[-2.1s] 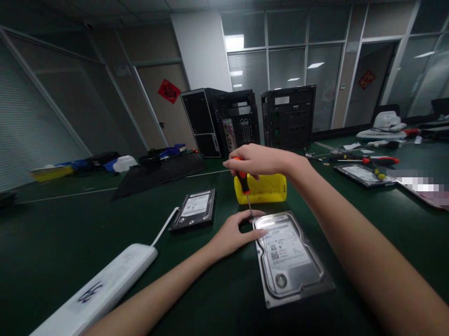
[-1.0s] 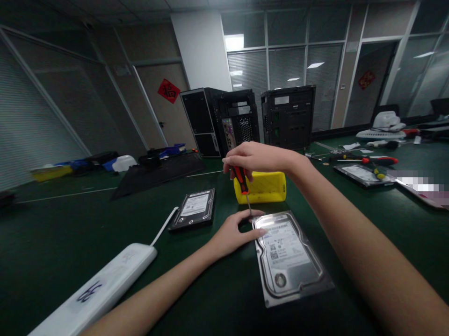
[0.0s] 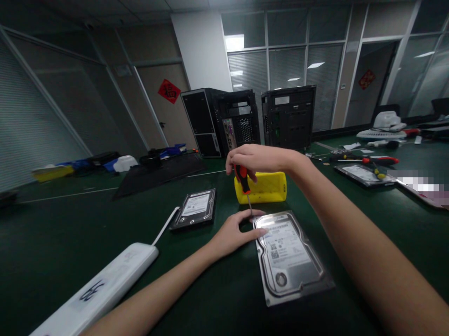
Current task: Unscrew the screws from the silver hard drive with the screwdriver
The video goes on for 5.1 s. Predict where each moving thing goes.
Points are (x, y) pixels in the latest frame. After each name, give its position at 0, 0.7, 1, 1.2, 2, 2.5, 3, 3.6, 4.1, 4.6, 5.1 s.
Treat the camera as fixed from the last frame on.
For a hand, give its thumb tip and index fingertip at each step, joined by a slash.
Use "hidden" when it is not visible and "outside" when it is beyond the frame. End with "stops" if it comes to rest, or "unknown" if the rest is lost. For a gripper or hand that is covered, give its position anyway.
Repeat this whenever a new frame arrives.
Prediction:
right hand: (229, 161)/(230, 176) (227, 170)/(222, 167) (223, 162)/(237, 173) (233, 160)/(235, 170) (228, 165)/(234, 163) (226, 164)/(238, 169) (229, 168)/(236, 169) (224, 172)/(237, 171) (225, 174)/(234, 175) (225, 182)/(237, 173) (226, 170)/(229, 174)

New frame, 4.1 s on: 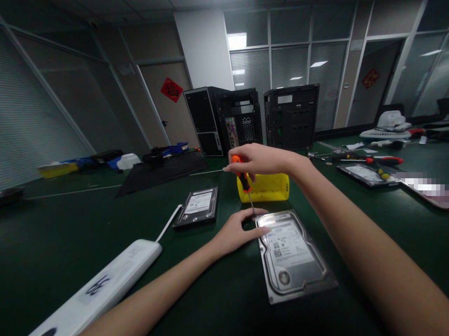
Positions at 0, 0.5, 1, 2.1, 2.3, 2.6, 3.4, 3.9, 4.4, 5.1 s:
right hand: (228, 172)/(237, 173) (229, 179)/(240, 171) (229, 168)/(232, 172) (227, 172)/(231, 173) (230, 171)/(235, 171) (224, 166)/(239, 172) (229, 169)/(236, 174) (235, 163)/(240, 171) (225, 168)/(247, 174) (235, 162)/(240, 169)

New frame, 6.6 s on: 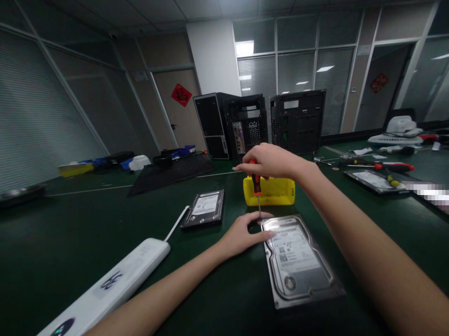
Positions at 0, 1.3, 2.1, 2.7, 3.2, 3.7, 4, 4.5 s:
orange and black screwdriver: (257, 187) (258, 187) (256, 187) (324, 130) (287, 160) (301, 176) (305, 182) (339, 225)
left hand: (275, 234)/(275, 218) (275, 234)/(275, 218) (275, 234)/(275, 218) (274, 234)/(274, 218) (274, 235)/(274, 218) (271, 227)/(274, 218) (268, 221)/(270, 215) (261, 214)/(265, 211)
right hand: (237, 171)/(251, 175) (236, 169)/(249, 174) (241, 181)/(248, 174) (317, 97)/(318, 105) (277, 166)/(284, 163) (294, 183)/(293, 178) (298, 187)/(294, 179) (314, 222)/(317, 221)

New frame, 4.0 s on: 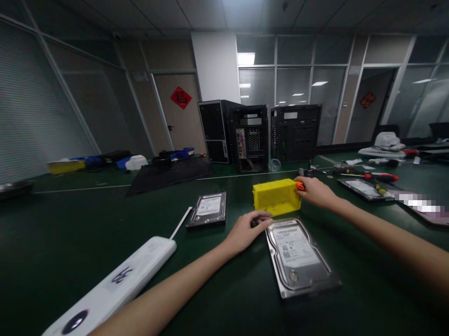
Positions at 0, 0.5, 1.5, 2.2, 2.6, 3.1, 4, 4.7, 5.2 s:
orange and black screwdriver: (304, 188) (336, 227) stops
left hand: (271, 221)/(272, 217) (264, 215)/(268, 213) (284, 200)/(286, 201) (278, 201)/(281, 200) (279, 199)/(281, 199) (278, 202)/(284, 200) (302, 210)/(308, 205) (298, 212)/(304, 207) (298, 214)/(305, 208)
right hand: (298, 192)/(294, 184) (313, 223)/(315, 223) (313, 227)/(316, 230) stops

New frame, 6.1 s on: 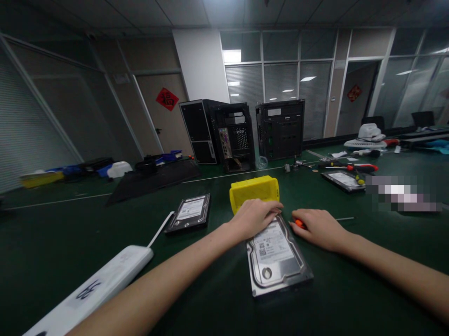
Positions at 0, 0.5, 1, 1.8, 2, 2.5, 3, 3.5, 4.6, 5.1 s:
orange and black screwdriver: (314, 222) (315, 222) (315, 222) (315, 222) (314, 222) (312, 180) (284, 173) (276, 177) (274, 181) (273, 182)
left hand: (277, 214)/(285, 210) (277, 215)/(284, 212) (277, 215)/(285, 212) (277, 216)/(284, 208) (283, 218)/(285, 209) (284, 219)/(286, 216) (284, 218)/(285, 215) (285, 218)/(285, 215) (286, 220)/(285, 217) (287, 222)/(286, 219)
right hand: (292, 224)/(298, 227) (292, 224)/(297, 227) (292, 224)/(297, 227) (292, 225)/(298, 227) (291, 226)/(298, 227) (300, 182)/(301, 176) (275, 166)/(274, 159) (270, 172)/(268, 164) (265, 176)/(264, 168) (265, 177)/(264, 169)

